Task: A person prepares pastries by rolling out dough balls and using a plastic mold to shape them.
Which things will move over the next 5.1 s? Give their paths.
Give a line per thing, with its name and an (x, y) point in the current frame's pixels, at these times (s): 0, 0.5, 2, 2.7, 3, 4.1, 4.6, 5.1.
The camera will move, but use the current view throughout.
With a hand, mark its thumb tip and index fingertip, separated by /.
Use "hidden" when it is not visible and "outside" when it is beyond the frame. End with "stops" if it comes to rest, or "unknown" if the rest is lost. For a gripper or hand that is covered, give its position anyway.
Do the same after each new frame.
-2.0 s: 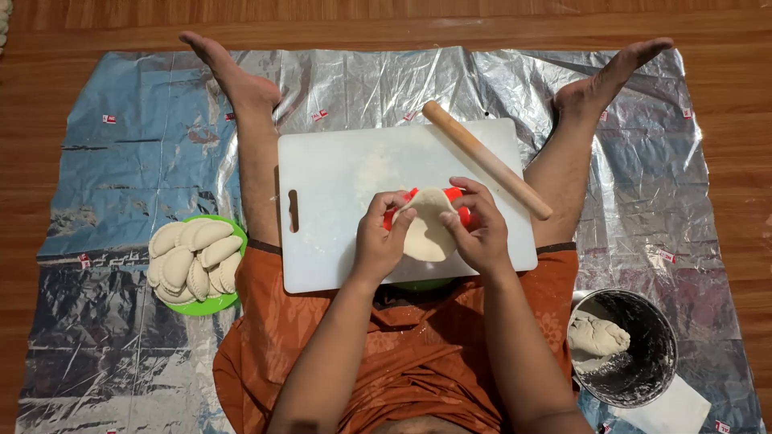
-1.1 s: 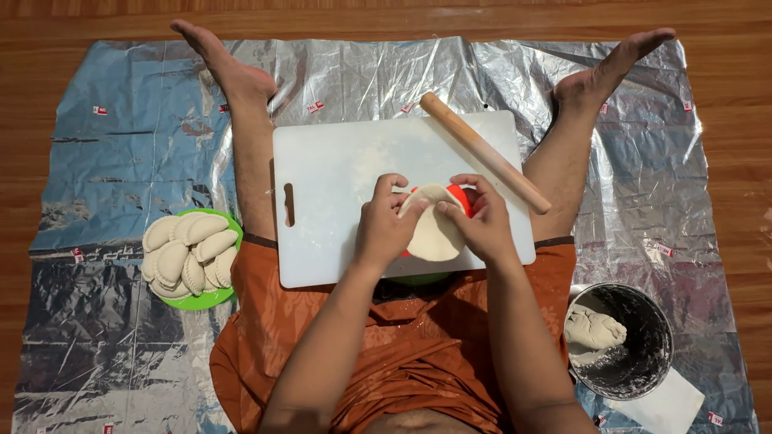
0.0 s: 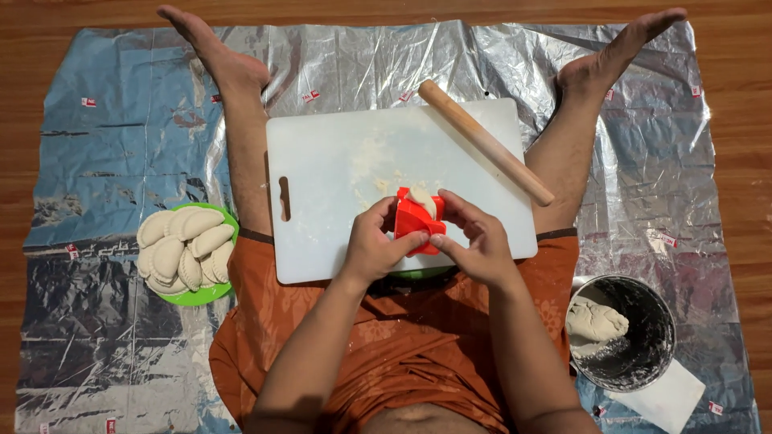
red plastic pastry mold: (419, 222) (421, 223) (412, 193) (385, 212) (330, 154) (342, 157) stops
crimped dough pastry: (422, 203) (426, 205) (411, 190) (371, 241) (260, 186) (205, 265) hidden hidden
large rough dough lump: (596, 321) (596, 321) (596, 321) (596, 321) (596, 321) (596, 321) (596, 321) (570, 313)
left hand: (429, 239)/(415, 207) (430, 244)/(419, 211) (422, 201)/(391, 153) (367, 228)/(371, 228) (269, 182)/(244, 170) (214, 257)/(202, 257) (582, 289)/(587, 287) (594, 340)/(609, 302)
right hand: (431, 241)/(442, 192) (433, 230)/(458, 174) (432, 193)/(426, 192) (402, 183)/(394, 193) (360, 142)/(374, 134) (408, 234)/(403, 219) (620, 306)/(600, 286) (598, 335)/(603, 305)

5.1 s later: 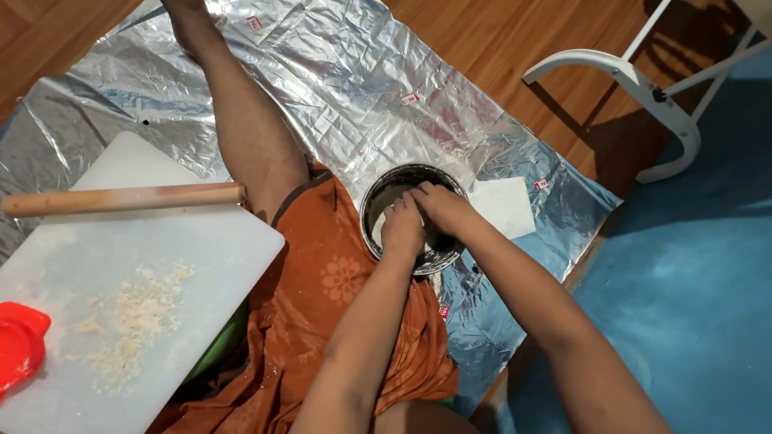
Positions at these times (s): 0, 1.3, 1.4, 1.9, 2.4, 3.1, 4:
small dough ball: hidden (435, 214) (434, 211) (447, 195) (425, 215) (428, 228) (449, 219)
large rough dough lump: (392, 227) (407, 222) (406, 219) (411, 217) (393, 212) (397, 218) (397, 218)
left hand: (420, 232)/(404, 194) (435, 243)/(413, 209) (431, 237)/(412, 206) (401, 217)/(403, 201) (423, 233)/(411, 208) (418, 230)/(406, 228) (419, 235)/(412, 210)
right hand: (427, 220)/(410, 195) (422, 215)/(430, 192) (427, 206)/(436, 191) (444, 207)/(456, 174) (423, 223)/(431, 187) (427, 250)/(430, 206) (442, 216)/(449, 201)

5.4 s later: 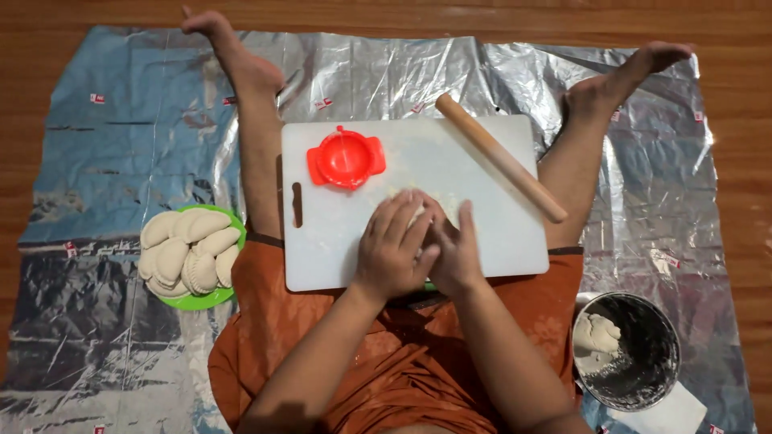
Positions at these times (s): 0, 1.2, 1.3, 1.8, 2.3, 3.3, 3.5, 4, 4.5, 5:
small dough ball: (421, 219) (437, 216) (429, 211) (422, 210) (469, 229) (482, 231) (452, 229) (412, 224) (476, 229) (418, 222)
left hand: (441, 252)/(430, 212) (447, 255)/(442, 228) (445, 228)/(438, 213) (400, 188)/(417, 190) (410, 236)/(430, 212) (407, 210)/(423, 201) (430, 243)/(441, 218) (387, 203)/(406, 204) (399, 211)/(421, 203) (423, 228)/(425, 213)
right hand: (469, 202)/(416, 191) (467, 188)/(435, 210) (478, 205)/(434, 191) (441, 246)/(431, 207) (454, 212)/(453, 238) (460, 224)/(465, 232) (480, 196)/(444, 223) (476, 246)/(458, 217) (454, 220)/(461, 229) (492, 228)/(475, 189)

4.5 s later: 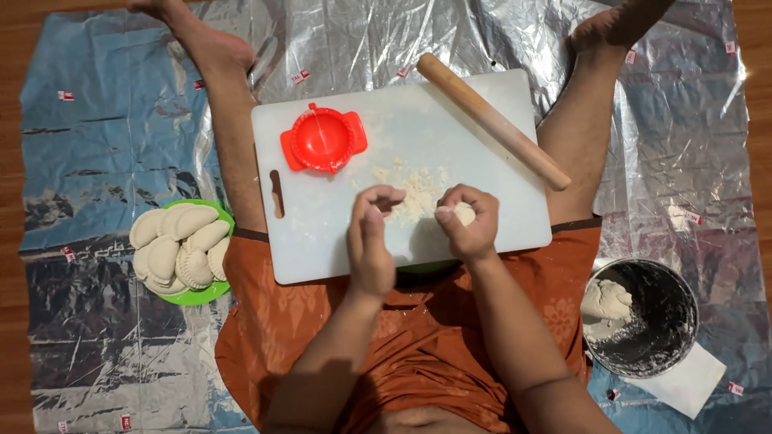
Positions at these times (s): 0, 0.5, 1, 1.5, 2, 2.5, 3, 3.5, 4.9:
small dough ball: (461, 215) (390, 217) (439, 220) (412, 213) (401, 194) (442, 214) (384, 219) (458, 218) (438, 219)
left hand: (366, 208)/(396, 193) (394, 225)/(400, 205) (365, 192)/(408, 184) (430, 226)/(418, 195) (376, 176)/(393, 180) (416, 257)/(425, 223) (369, 216)/(377, 192) (393, 218)/(419, 197) (422, 251)/(430, 216)
right hand: (435, 207)/(445, 214) (472, 218)/(456, 171) (411, 235)/(421, 198) (474, 207)/(425, 176) (427, 239)/(407, 194) (468, 169)/(439, 206) (491, 220)/(473, 176) (418, 221)/(442, 213) (460, 180)/(428, 216)

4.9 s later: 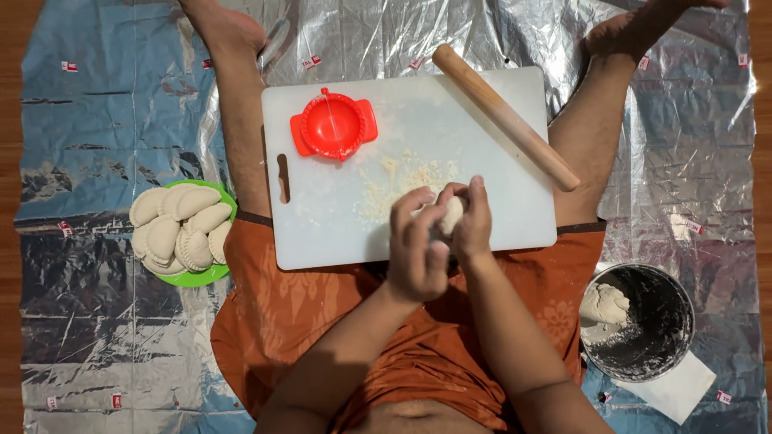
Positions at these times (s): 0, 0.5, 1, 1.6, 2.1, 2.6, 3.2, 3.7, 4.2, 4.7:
small dough ball: (450, 215) (406, 210) (467, 209) (403, 208) (464, 217) (443, 215) (429, 192) (475, 209) (419, 194) (477, 202)
left hand: (436, 245)/(444, 210) (374, 208)/(405, 183) (381, 190)/(409, 178) (376, 195)/(393, 188) (385, 178)/(426, 166) (445, 233)/(450, 190) (390, 162)/(419, 169) (407, 204)/(439, 183) (390, 172)/(409, 162) (400, 182)/(438, 187)
right hand: (475, 176)/(439, 211) (501, 226)/(484, 183) (428, 205)/(451, 200) (508, 223)/(493, 170) (418, 230)/(450, 197) (490, 188)/(425, 192) (466, 230)/(449, 191) (531, 194)/(459, 203) (531, 213)/(483, 175) (460, 189)/(455, 194)

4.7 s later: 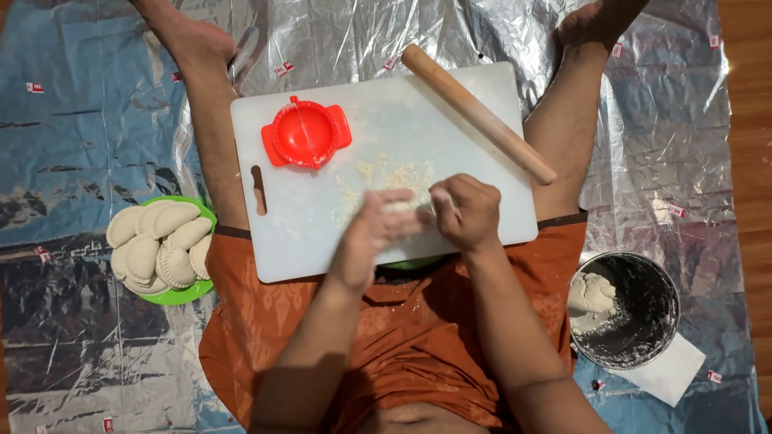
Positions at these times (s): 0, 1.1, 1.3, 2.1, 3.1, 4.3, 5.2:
wooden rolling pin: (479, 115) (473, 121) (419, 175) (354, 138) (410, 185) (411, 176) (412, 208)
small dough ball: (451, 207) (418, 192) stops
left hand: (369, 194)/(412, 193) (322, 156)/(309, 139) (406, 194)/(390, 152) (339, 186)/(303, 177) (393, 179)/(367, 141) (385, 181)/(341, 147) (363, 238)/(356, 213)
right hand: (433, 195)/(431, 199) (495, 150)/(499, 131) (463, 196)/(456, 176) (446, 163)/(442, 157) (435, 141)/(441, 109) (422, 166)/(436, 124) (450, 218)/(441, 196)

